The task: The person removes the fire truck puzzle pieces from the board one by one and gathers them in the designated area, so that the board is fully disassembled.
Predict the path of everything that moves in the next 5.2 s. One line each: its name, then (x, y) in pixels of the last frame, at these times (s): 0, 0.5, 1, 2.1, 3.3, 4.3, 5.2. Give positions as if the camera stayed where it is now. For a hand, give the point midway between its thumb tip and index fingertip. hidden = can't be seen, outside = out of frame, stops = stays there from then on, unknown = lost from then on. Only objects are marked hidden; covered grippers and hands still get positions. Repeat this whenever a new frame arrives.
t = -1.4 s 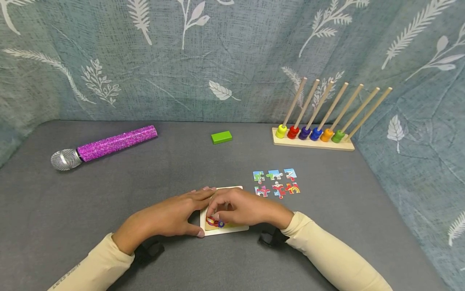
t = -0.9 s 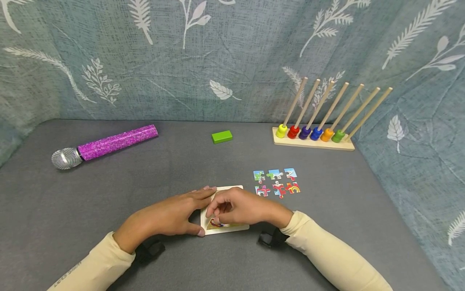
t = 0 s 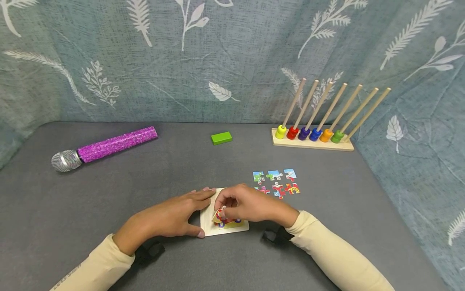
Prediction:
yellow corner puzzle piece with red and white stripe: (220, 216) (233, 209) (241, 210) (264, 205) (267, 207) (266, 208) hidden
right hand: (211, 211) (221, 206) (229, 203) (251, 197) (255, 198) (250, 198) (234, 206)

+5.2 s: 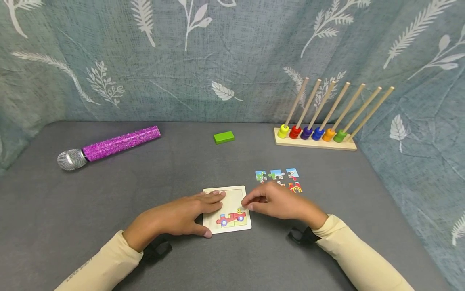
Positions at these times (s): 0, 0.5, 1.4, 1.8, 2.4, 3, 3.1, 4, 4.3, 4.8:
puzzle piece with truck door and wheel: (225, 220) (225, 220) (225, 221) (225, 220) (225, 221) (226, 221) (225, 221) (240, 215) (247, 211) (260, 206)
right hand: (236, 204) (229, 208) (225, 212) (223, 212) (222, 213) (220, 216) (220, 217) (231, 207) (239, 203) (251, 200)

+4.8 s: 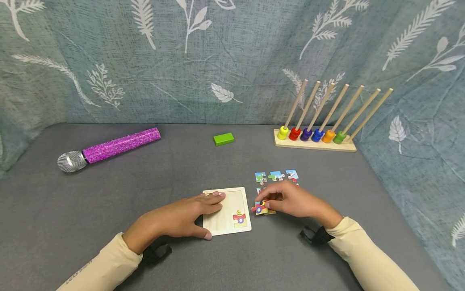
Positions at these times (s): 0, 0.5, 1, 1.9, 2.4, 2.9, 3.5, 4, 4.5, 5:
puzzle piece with truck door and wheel: (260, 208) (276, 204) (283, 205) stops
right hand: (251, 201) (268, 198) (273, 199) (269, 195) (259, 197) (244, 202) (234, 207) (233, 210) (229, 210) (230, 216)

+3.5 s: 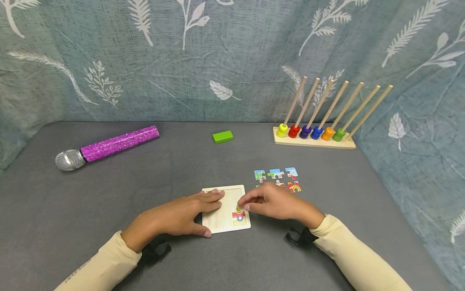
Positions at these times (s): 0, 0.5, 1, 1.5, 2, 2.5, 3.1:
puzzle piece with wheel and yellow hose: (239, 217) (239, 217) (238, 217) (239, 219) (262, 207) (285, 196) (294, 195)
right hand: (233, 205) (232, 208) (228, 208) (229, 214) (249, 197) (271, 191) (280, 189)

